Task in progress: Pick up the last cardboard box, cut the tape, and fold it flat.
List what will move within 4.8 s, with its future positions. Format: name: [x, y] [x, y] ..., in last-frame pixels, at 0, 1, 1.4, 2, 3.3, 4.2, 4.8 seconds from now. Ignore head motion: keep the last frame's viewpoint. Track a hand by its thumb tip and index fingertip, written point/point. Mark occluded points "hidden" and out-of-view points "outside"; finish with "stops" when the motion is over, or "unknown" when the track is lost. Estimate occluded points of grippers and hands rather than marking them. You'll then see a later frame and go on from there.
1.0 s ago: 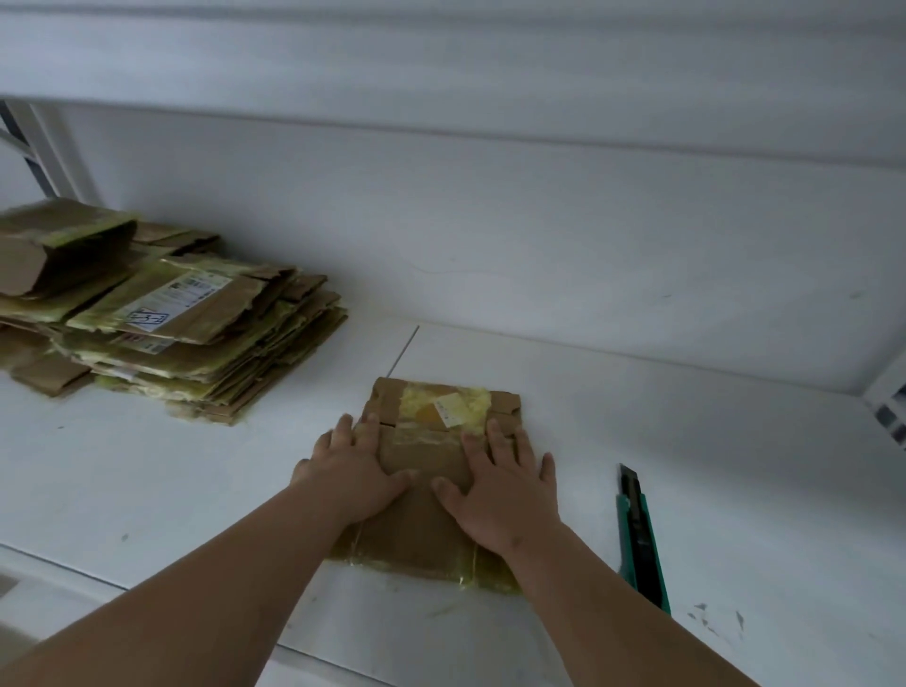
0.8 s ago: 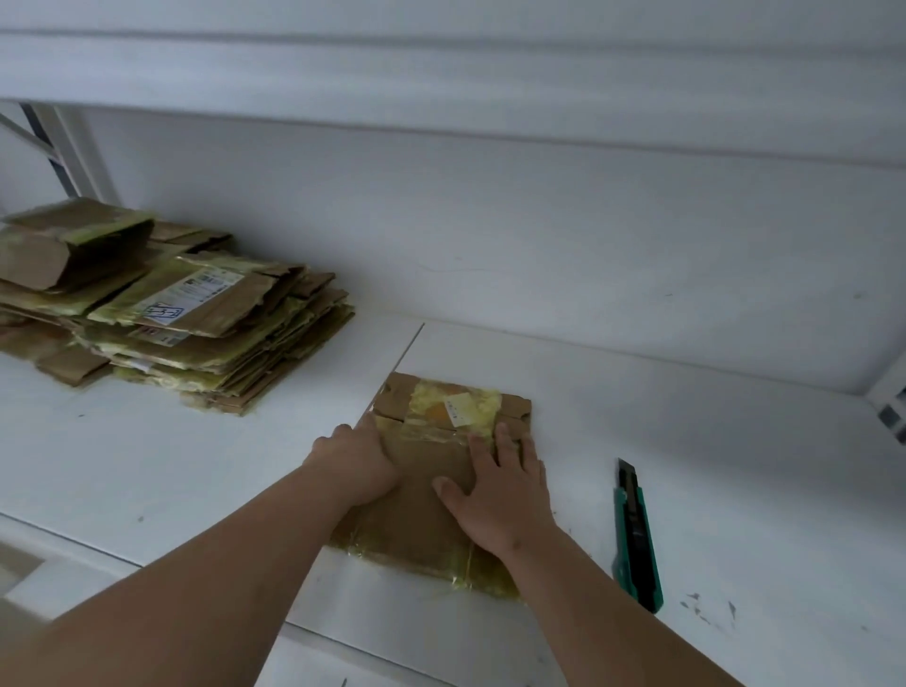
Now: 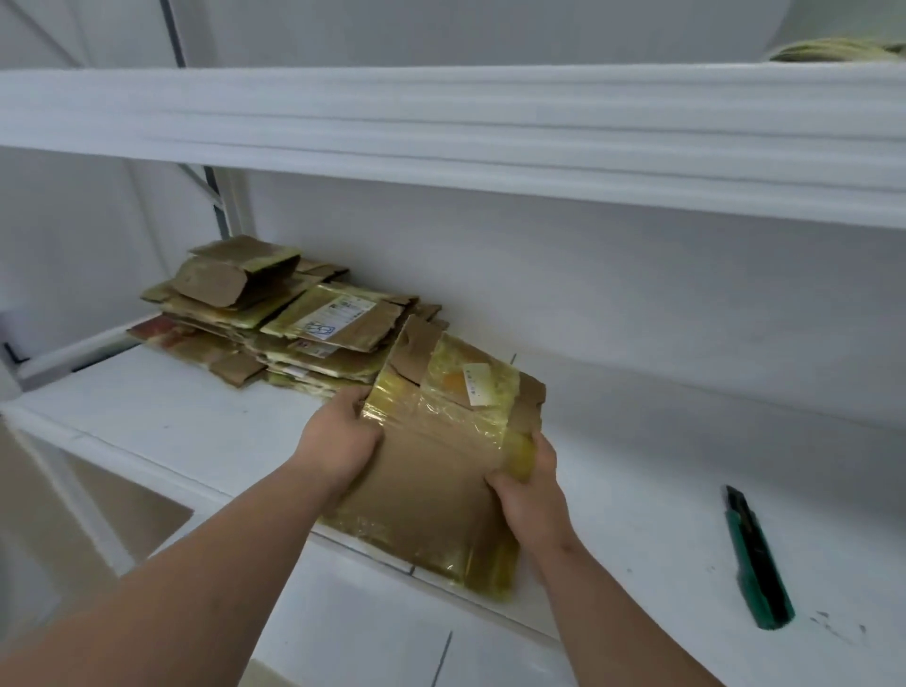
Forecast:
flattened cardboard box with yellow tape: [439, 456] [315, 307] [339, 306] [335, 328] [321, 310] [322, 324] [312, 302]
left hand: [374, 426]/[382, 392] [241, 320]/[245, 282] [303, 313]/[303, 291] [314, 341]/[324, 320] [289, 318]/[300, 302] [247, 301]/[260, 300] [245, 286]/[249, 287]
right hand: [492, 472]/[525, 425] [356, 324]/[384, 289] [359, 315]/[385, 306] [323, 345]/[367, 329] [345, 329]/[371, 326] [290, 334]/[319, 332] [289, 320]/[303, 320]

